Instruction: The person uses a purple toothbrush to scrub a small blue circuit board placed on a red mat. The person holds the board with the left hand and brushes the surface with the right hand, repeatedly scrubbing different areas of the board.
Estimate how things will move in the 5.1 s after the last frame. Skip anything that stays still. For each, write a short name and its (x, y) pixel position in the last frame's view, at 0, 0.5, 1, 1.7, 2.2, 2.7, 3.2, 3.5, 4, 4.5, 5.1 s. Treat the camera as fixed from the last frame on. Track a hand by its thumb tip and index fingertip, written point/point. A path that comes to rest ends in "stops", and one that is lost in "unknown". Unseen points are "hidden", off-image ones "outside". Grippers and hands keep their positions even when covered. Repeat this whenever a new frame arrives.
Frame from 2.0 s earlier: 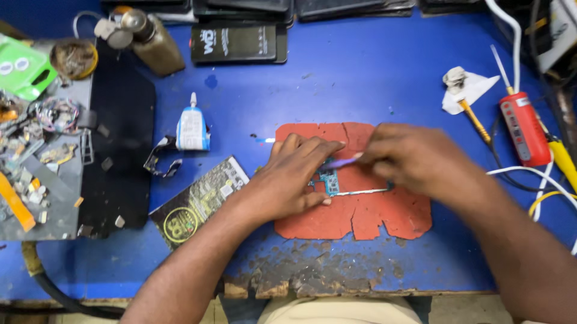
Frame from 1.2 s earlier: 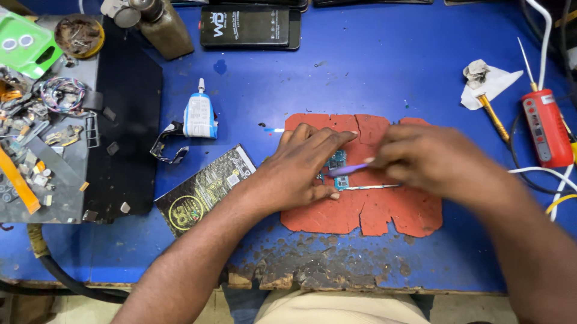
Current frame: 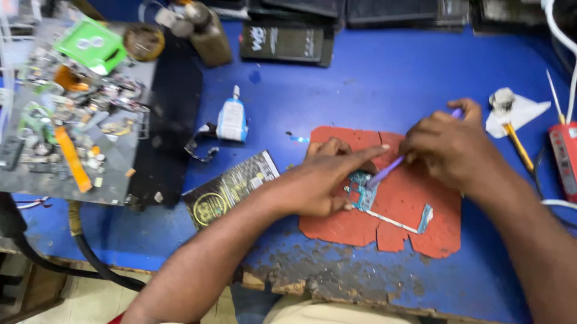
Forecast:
purple toothbrush: (403, 158) (388, 152) (365, 172) (398, 137) (379, 156) (390, 140) (399, 135) (399, 137) (377, 161) (396, 138) (392, 141)
small blue circuit board: (364, 193) (350, 192) (341, 188) (351, 178) (360, 167) (363, 172) (365, 174) (364, 174) (363, 173) (364, 175) (359, 177)
left hand: (344, 206)/(382, 147) (340, 205)/(371, 146) (331, 203)/(362, 143) (335, 170)/(348, 139) (340, 181)/(361, 145) (338, 182)/(365, 150) (342, 187)/(365, 150) stops
right hand: (413, 155)/(398, 154) (397, 151)/(382, 150) (386, 158)/(374, 161) (398, 141)/(406, 127) (389, 147)/(400, 134) (384, 141)/(388, 131) (392, 145)/(398, 136) (392, 147)/(397, 139) (388, 158)/(394, 148) (393, 147)/(397, 137) (386, 146)/(390, 133)

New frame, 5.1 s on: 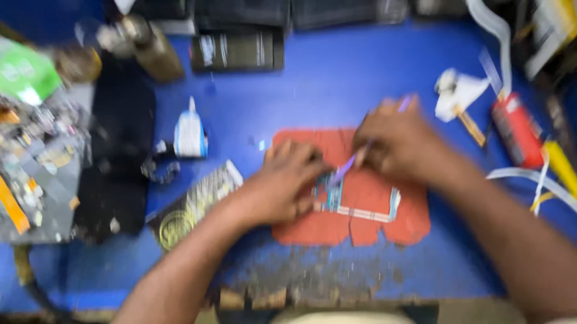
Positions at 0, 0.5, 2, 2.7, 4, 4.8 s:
purple toothbrush: (359, 153) (367, 144) (362, 161) (356, 156) (351, 164) (364, 151)
right hand: (354, 159)/(356, 146) (360, 158)/(363, 147) (358, 170)/(358, 160) (365, 156)/(365, 151) (369, 156)/(365, 155) (364, 156)/(367, 150)

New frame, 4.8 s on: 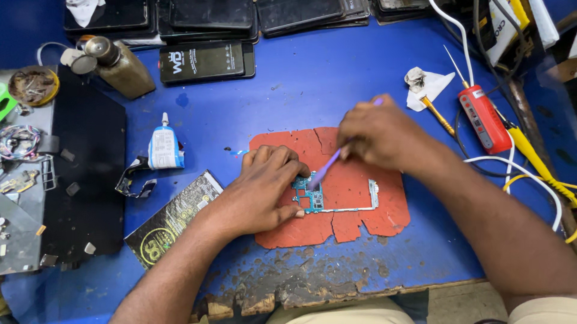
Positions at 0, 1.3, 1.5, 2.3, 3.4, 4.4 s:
purple toothbrush: (339, 153) (336, 159) (331, 180) (335, 154) (325, 169) (324, 174)
right hand: (340, 158)/(342, 152) (343, 157)/(340, 158) (344, 171)/(345, 169) (338, 155)/(334, 152) (342, 171)/(339, 163) (342, 179)/(340, 171)

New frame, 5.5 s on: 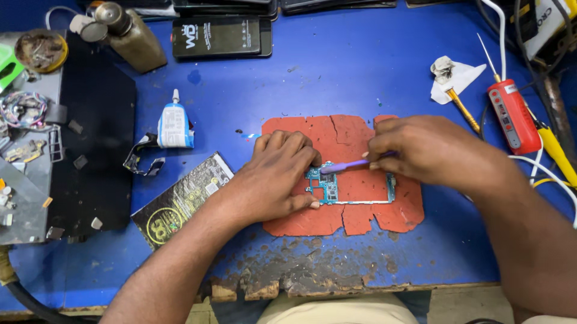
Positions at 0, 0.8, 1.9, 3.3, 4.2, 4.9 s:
purple toothbrush: (363, 163) (340, 176) (368, 176) (359, 182) (362, 172) (366, 171)
left hand: (315, 208)/(315, 163) (314, 210)/(314, 165) (313, 209)/(315, 163) (303, 195)/(313, 162) (299, 194)/(315, 162) (295, 192)/(314, 162)
right hand: (367, 175)/(361, 166) (369, 181)/(360, 174) (374, 187)/(368, 178) (374, 187)/(365, 176) (374, 181)/(360, 175) (373, 180)/(363, 173)

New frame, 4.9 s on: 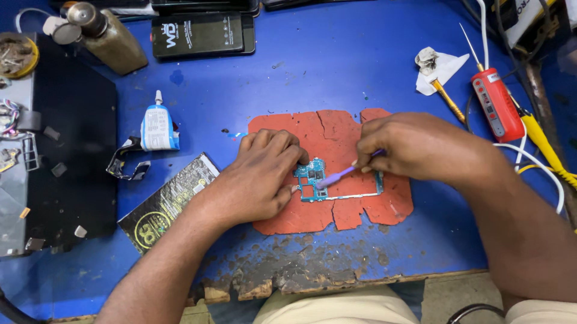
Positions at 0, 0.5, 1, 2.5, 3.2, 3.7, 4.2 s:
purple toothbrush: (354, 167) (342, 175) (355, 169) (332, 189) (331, 188) (349, 182) (331, 184)
right hand: (362, 176)/(352, 169) (368, 177)/(359, 172) (362, 178)/(351, 170) (357, 191)/(348, 183) (353, 191)/(341, 185) (362, 190)/(352, 183) (358, 189)/(349, 182)

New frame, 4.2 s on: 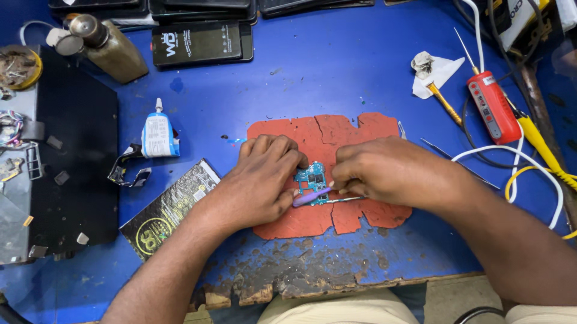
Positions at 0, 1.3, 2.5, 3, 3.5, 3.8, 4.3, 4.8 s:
purple toothbrush: (331, 188) (331, 172) (344, 162) (340, 163) (333, 165) (333, 165) (343, 163) (351, 161)
left hand: (287, 195)/(302, 164) (307, 214)/(303, 163) stops
right hand: (358, 193)/(349, 186) (354, 173)/(344, 167) (358, 172)/(347, 165) (353, 169)/(346, 163) (352, 170)/(343, 162) (354, 167)/(350, 162) (360, 173)/(349, 164) (363, 170)/(356, 161)

